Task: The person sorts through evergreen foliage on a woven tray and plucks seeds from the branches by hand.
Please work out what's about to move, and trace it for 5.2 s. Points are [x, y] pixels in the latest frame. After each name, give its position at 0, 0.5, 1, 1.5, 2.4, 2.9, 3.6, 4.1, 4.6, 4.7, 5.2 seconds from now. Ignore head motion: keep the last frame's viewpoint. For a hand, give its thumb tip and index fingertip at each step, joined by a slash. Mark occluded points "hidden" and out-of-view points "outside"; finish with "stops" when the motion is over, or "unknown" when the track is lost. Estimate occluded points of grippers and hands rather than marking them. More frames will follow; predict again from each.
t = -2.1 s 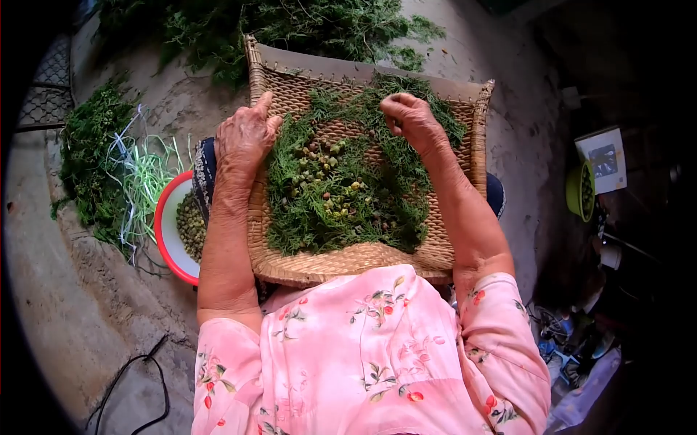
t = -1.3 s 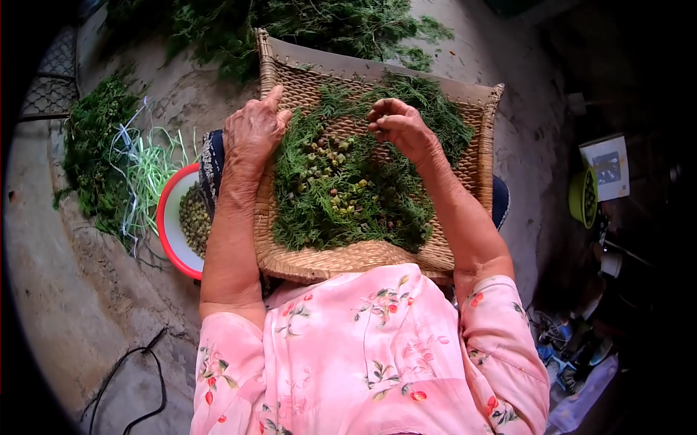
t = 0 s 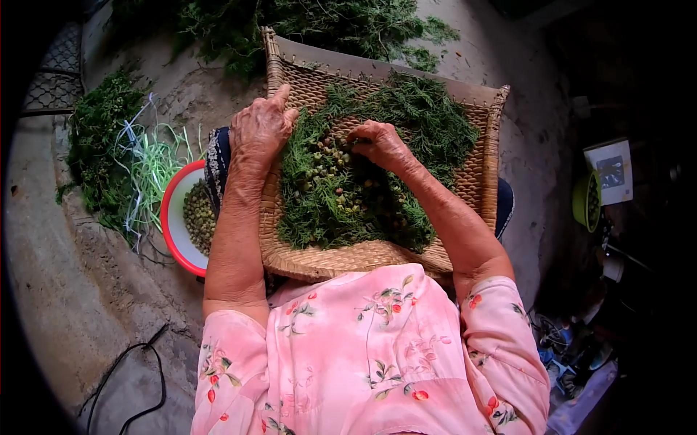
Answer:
handful of green seeds: [379, 131] [374, 130] [371, 133] [368, 135] [387, 118] [397, 109] [419, 141] [426, 137] [419, 140] [419, 141] [407, 148]
left hand: [297, 111]/[284, 87] [296, 110]/[284, 86] [296, 110]/[283, 94] [296, 111]/[285, 86] [293, 103]/[283, 86] [327, 105]/[322, 99] [427, 129]/[439, 116] [330, 127]/[332, 124] [344, 118]/[339, 113] [345, 116]/[339, 112] [364, 114]/[357, 111]
right hand: [355, 148]/[349, 136] [368, 109]/[362, 109] [341, 142]/[338, 132] [361, 120]/[357, 116] [338, 115]/[333, 107] [401, 85]/[395, 90] [433, 109]/[417, 121] [436, 107]/[422, 120] [424, 111]/[414, 123] [424, 112]/[413, 123] [419, 118]/[400, 131]

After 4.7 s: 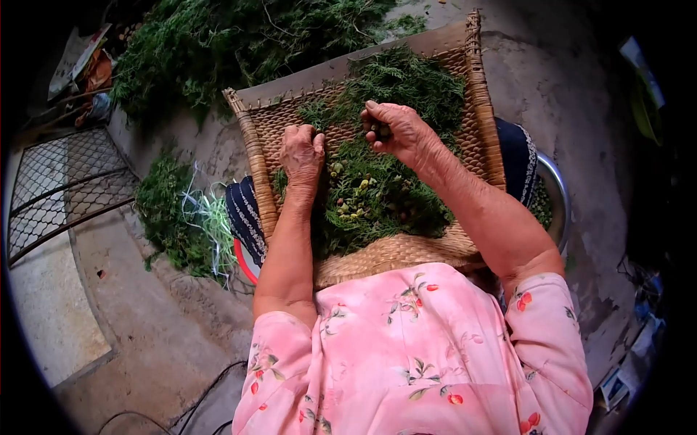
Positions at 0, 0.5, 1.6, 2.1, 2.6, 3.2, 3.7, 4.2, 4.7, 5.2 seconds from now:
left hand: [319, 135]/[312, 133] [328, 127]/[322, 128] [343, 132]/[338, 123] [369, 128]/[364, 115] [334, 176]/[332, 153] [345, 144]/[341, 136] [335, 122]/[334, 115] [334, 152]/[323, 151] [328, 135]/[324, 132] [337, 120]/[333, 113]
right hand: [369, 101]/[367, 116] [374, 106]/[365, 127] [385, 94]/[377, 108] [379, 98]/[366, 121] [377, 97]/[371, 116] [384, 92]/[376, 109] [379, 94]/[365, 120] [374, 104]/[368, 121] stops

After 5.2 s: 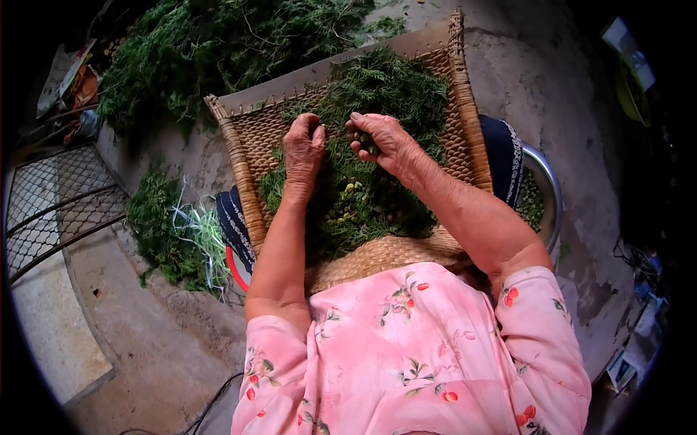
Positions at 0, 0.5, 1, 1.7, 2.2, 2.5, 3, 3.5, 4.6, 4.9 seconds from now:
left hand: [320, 127]/[316, 121] [329, 127]/[326, 119] [336, 157]/[333, 151] [347, 139]/[347, 123] [310, 168]/[312, 162] [317, 147]/[314, 138] [317, 161]/[317, 152] [331, 153]/[327, 141] [310, 163]/[308, 159] [330, 151]/[328, 147]
right hand: [353, 113]/[351, 125] [361, 106]/[355, 124] [362, 98]/[354, 120] [360, 107]/[348, 134] [358, 107]/[352, 129] [357, 110]/[352, 131] [358, 106]/[350, 132] [356, 114]/[347, 139] stops

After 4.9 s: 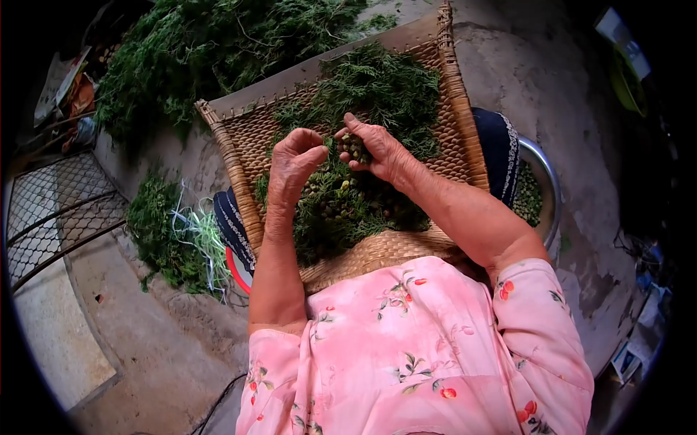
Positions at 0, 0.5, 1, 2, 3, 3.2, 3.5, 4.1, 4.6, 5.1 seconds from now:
handful of green seeds: [353, 148] [351, 145] [484, 60] hidden hidden hidden hidden hidden hidden hidden
left hand: [323, 148]/[321, 144] [287, 127]/[286, 121] [294, 136]/[293, 131] [298, 135]/[297, 135] [271, 136]/[274, 133] [267, 142]/[268, 135] [254, 143]/[258, 136] [270, 139]/[272, 134] [282, 140]/[285, 136] [299, 139]/[302, 136]
right hand: [348, 110]/[339, 136] [336, 118]/[332, 133] [485, 33]/[468, 37] [359, 162]/[338, 154] [349, 119]/[336, 113] [323, 193]/[303, 186] [347, 158]/[330, 144] [379, 112]/[368, 107] [380, 86]/[373, 82] [369, 96]/[365, 82]

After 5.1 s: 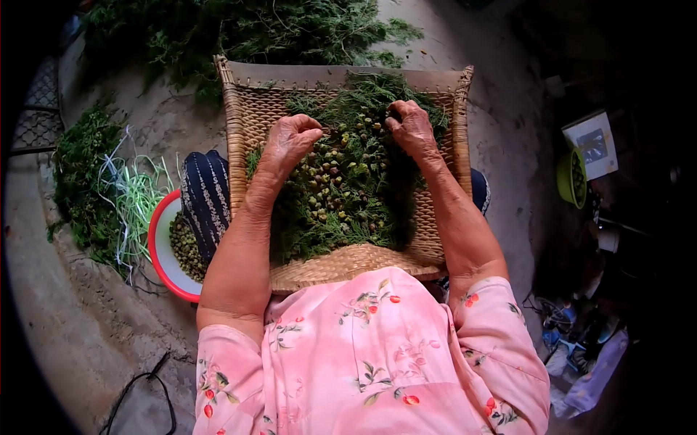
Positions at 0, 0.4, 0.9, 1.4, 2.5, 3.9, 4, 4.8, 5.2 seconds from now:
handful of green seeds: hidden [328, 140] [325, 140] [322, 139] [318, 142] [303, 141] [304, 142] [306, 142] [314, 142]
left hand: [321, 130]/[320, 129] [327, 120]/[333, 128] [321, 121]/[326, 125] [317, 115]/[330, 127] [314, 115]/[327, 126] stops
right hand: [388, 121]/[389, 108] [372, 120]/[372, 108] [377, 127]/[378, 116] [359, 115]/[355, 108] [350, 118]/[350, 117] [434, 90]/[433, 88] [416, 94]/[416, 87] [362, 112]/[367, 108] [359, 114]/[352, 104]

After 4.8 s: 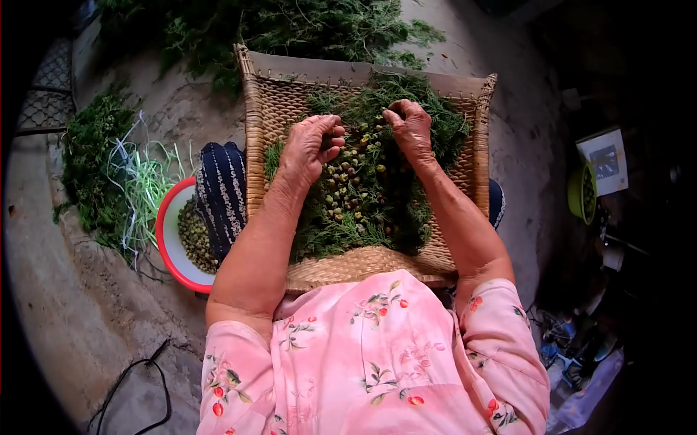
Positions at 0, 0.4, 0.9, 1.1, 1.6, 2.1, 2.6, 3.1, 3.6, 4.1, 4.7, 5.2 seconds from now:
left hand: [331, 114]/[337, 119] [334, 114]/[346, 124] [331, 114]/[342, 123] [329, 110]/[342, 122] [312, 110]/[325, 120] [313, 105]/[330, 118] [319, 107]/[337, 122] [325, 112]/[341, 126] [329, 114]/[342, 128] [329, 109]/[344, 122] [319, 107]/[331, 118] [321, 109]/[333, 118]
right hand: [385, 113]/[391, 110] [383, 115]/[376, 105] [374, 114]/[376, 105] [361, 119]/[358, 110] [358, 131]/[359, 123] [367, 127]/[367, 121] [363, 119]/[362, 114] [386, 138]/[374, 125] [382, 133]/[377, 126] [374, 155]/[372, 140] [410, 117]/[410, 112] [413, 111]/[413, 106]

